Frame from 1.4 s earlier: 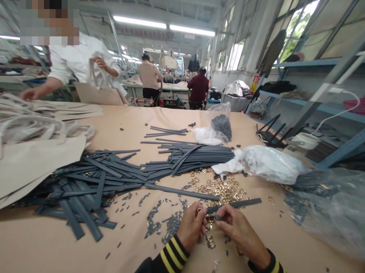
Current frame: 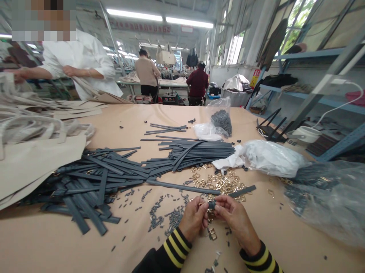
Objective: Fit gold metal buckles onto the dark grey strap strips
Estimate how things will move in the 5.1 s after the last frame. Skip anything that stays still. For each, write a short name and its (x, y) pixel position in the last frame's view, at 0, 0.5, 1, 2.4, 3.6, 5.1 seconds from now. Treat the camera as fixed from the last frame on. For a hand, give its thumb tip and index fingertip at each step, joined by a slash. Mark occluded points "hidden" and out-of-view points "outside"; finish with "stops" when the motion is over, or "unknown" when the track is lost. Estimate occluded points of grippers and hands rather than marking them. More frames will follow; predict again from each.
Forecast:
dark grey strap strip: (234, 195) (231, 193) (229, 193) (232, 195) (230, 206) hidden
left hand: (209, 203)/(207, 209) (210, 203)/(207, 209) (210, 202)/(208, 209) (212, 205)/(210, 211) (213, 205)/(212, 211) (213, 211)/(213, 218)
right hand: (214, 206)/(215, 204) (213, 206)/(212, 204) (215, 212)/(218, 207) (218, 208)/(218, 205) (224, 200)/(221, 199) (216, 221)/(217, 236)

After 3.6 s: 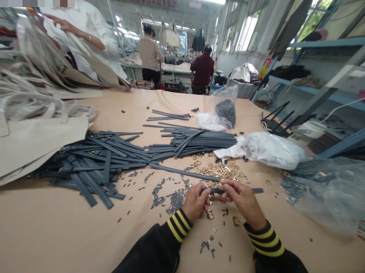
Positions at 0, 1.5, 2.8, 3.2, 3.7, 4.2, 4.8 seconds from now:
dark grey strap strip: (228, 191) hidden (208, 181) (245, 196) (241, 194) (240, 194) (246, 199)
left hand: (212, 189)/(210, 195) (212, 194)/(211, 200) (180, 176)/(181, 182) (201, 176)/(202, 186) (200, 175)/(201, 183) (201, 176)/(199, 182) (205, 181)/(204, 183)
right hand: (223, 185)/(220, 185) (214, 203)/(214, 215) unknown

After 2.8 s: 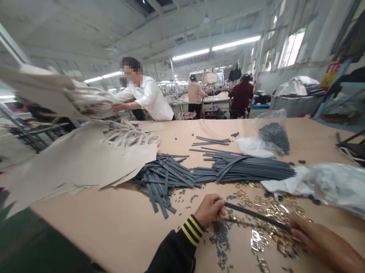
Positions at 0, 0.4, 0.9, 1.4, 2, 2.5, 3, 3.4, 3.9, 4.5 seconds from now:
dark grey strap strip: (257, 215) (318, 253) (310, 247) (309, 247) (320, 258) (326, 268) outside outside (327, 272) outside
gold metal buckle: hidden hidden hidden hidden hidden hidden hidden hidden (244, 205) (255, 216)
left hand: (224, 201)/(225, 208) (247, 206)/(249, 219) (246, 205)/(247, 214) (247, 206)/(245, 213) (253, 214)/(251, 216) (250, 217)/(253, 225) (220, 182)/(224, 183) (227, 183)/(229, 186) (245, 205)/(243, 208) (256, 215)/(251, 217)

